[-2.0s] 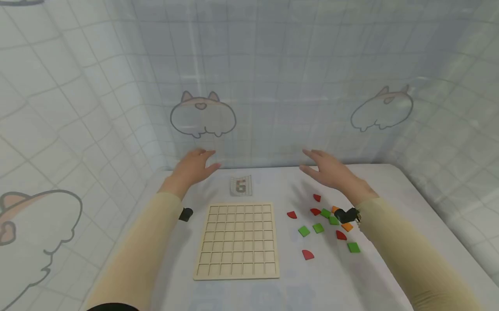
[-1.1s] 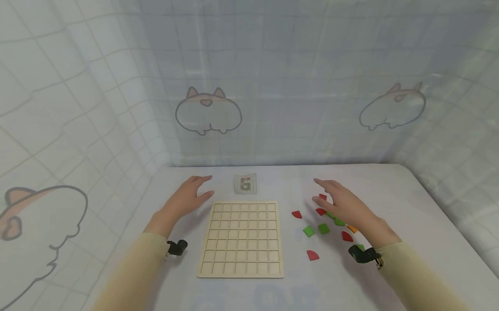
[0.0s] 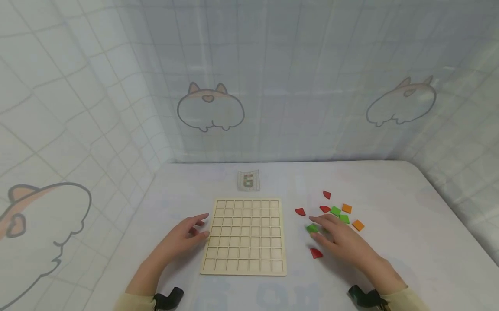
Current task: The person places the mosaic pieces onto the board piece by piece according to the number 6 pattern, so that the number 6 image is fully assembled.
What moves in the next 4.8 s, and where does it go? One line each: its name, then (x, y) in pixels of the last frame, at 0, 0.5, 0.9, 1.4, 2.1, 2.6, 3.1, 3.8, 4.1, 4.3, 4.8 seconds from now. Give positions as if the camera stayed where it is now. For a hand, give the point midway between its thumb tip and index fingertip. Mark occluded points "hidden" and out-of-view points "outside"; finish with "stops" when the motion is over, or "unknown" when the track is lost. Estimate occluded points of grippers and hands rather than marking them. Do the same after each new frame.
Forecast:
red quarter-circle tile: (316, 253) (316, 253) (316, 253) (314, 250) (296, 231) (277, 220) (261, 212) (255, 212) stops
left hand: (201, 226) (203, 238) stops
right hand: (305, 231) (306, 247) (307, 255) (306, 256) (288, 236) (269, 223) (253, 214) (246, 217) (246, 214) (250, 215) (282, 218)

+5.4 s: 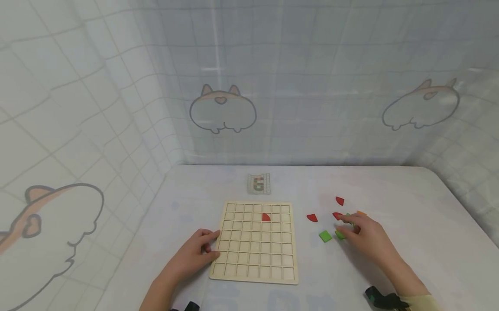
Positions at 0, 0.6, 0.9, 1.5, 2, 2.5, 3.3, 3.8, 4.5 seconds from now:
orange square tile: hidden hidden hidden (374, 233) (370, 229) (344, 221) (290, 211) (267, 213) (256, 217)
right hand: (333, 226) (357, 227) (364, 232) (368, 238) (362, 236) (338, 226) (281, 217) (258, 217) (248, 221)

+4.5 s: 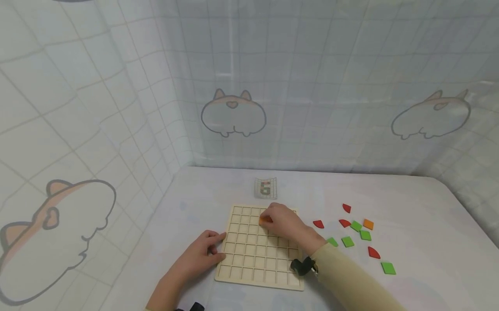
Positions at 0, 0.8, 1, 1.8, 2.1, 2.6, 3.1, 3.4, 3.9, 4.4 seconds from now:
right hand: (254, 224) (254, 225) (254, 221) (283, 223) (297, 223) (311, 229) stops

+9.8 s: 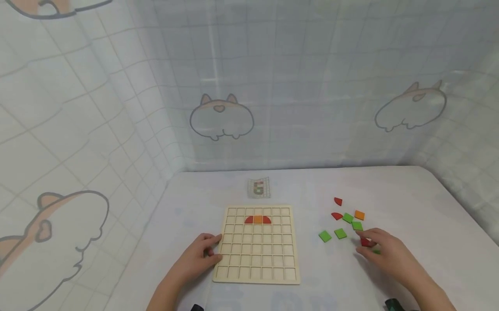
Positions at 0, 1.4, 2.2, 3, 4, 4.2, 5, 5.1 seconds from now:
green square tile: hidden (380, 255) (369, 251) (307, 232) (256, 228) (251, 228) (246, 228) (246, 228)
right hand: (351, 245) (373, 262) (363, 258) (301, 239) (249, 231) (245, 232) (239, 232) (239, 232)

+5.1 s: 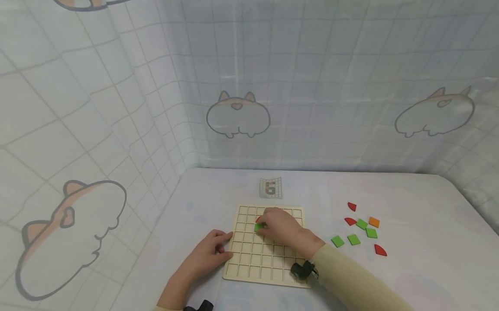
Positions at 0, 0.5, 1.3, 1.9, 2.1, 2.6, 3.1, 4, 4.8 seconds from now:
orange square tile: (374, 222) (374, 222) (374, 222) (374, 222) (374, 222) hidden hidden (374, 221) (357, 214)
right hand: (250, 231) (251, 232) (265, 228) (293, 224) (306, 223) (340, 220) (361, 219) (367, 227) (351, 219)

